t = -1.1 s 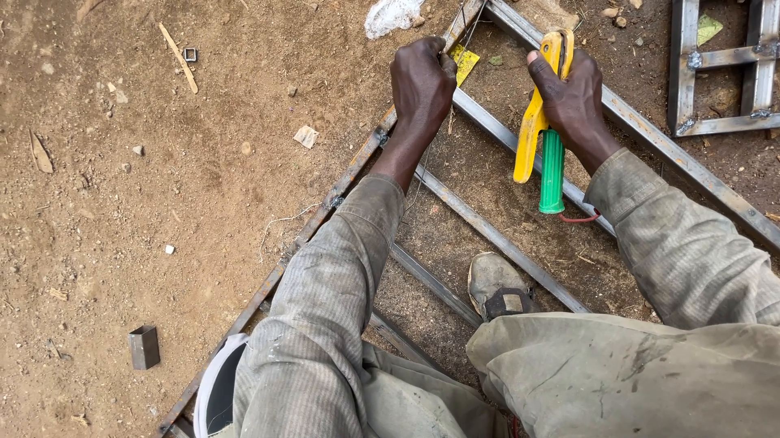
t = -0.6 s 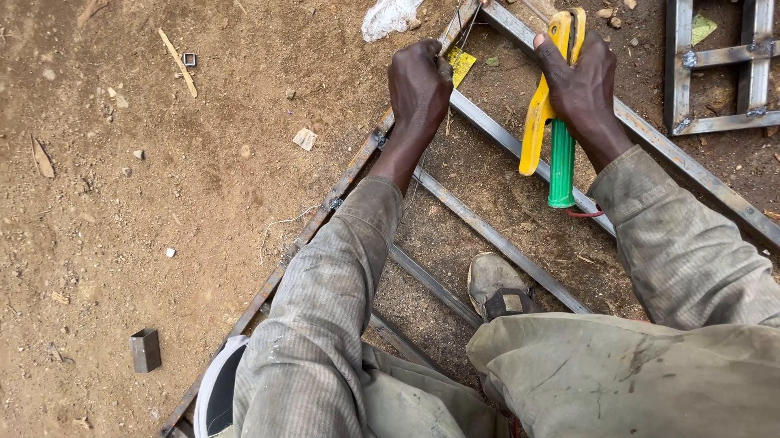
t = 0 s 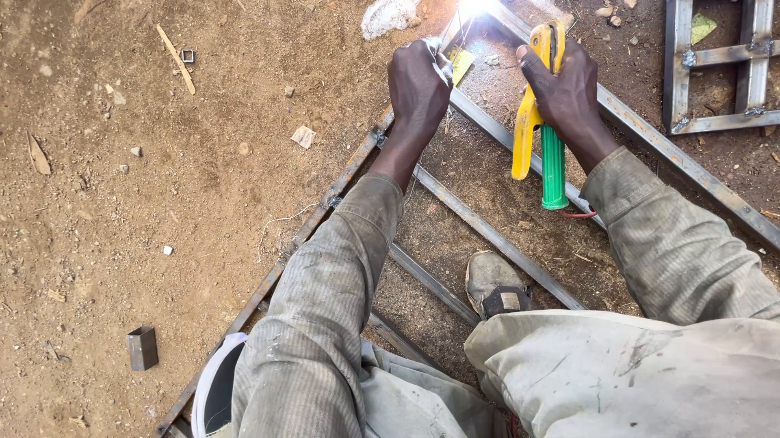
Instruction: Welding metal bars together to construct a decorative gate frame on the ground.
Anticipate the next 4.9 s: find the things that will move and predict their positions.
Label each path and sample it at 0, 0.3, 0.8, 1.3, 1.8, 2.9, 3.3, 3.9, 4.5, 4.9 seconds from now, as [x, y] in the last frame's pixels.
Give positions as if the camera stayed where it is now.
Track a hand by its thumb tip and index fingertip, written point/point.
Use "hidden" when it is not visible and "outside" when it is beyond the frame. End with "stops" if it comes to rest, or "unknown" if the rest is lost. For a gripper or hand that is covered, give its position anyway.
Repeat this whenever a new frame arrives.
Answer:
yellow and green electrode holder: [541, 109] [541, 112] [537, 116] [537, 111] [536, 109] [535, 108] [535, 108] [542, 161] [530, 216] [522, 216]
thin metal wire rods: [457, 39] [456, 38] [455, 40] [431, 46] [431, 47] [430, 51] [432, 51] [391, 77] [365, 122] [354, 131]
left hand: [433, 57]/[440, 67] [436, 55]/[437, 61] [432, 58]/[440, 51] [426, 53]/[416, 40] [421, 55]/[414, 44] [411, 65]/[416, 50] [424, 56]/[417, 50] [373, 88]/[375, 71] [344, 122]/[348, 115] [320, 128]/[326, 124]
right hand: [521, 45]/[540, 63] [523, 51]/[547, 67] [522, 54]/[548, 71] [523, 48]/[542, 69] [525, 43]/[547, 70] [520, 44]/[535, 69] [520, 43]/[544, 67] [511, 106]/[536, 124] [485, 184]/[517, 190] [489, 170]/[508, 185]

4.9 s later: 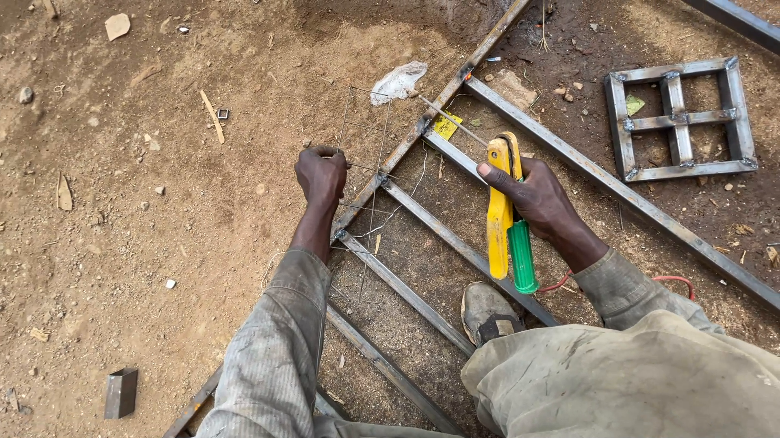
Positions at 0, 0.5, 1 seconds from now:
yellow and green electrode holder: [507, 209] [528, 174] [645, 240]
thin metal wire rods: [364, 165] [310, 108] [344, 84]
left hand: [337, 162]/[342, 159] [313, 97]/[316, 103] [335, 105]/[339, 101]
right hand: [479, 170]/[494, 188] [503, 134]/[522, 151] [591, 205]/[614, 196]

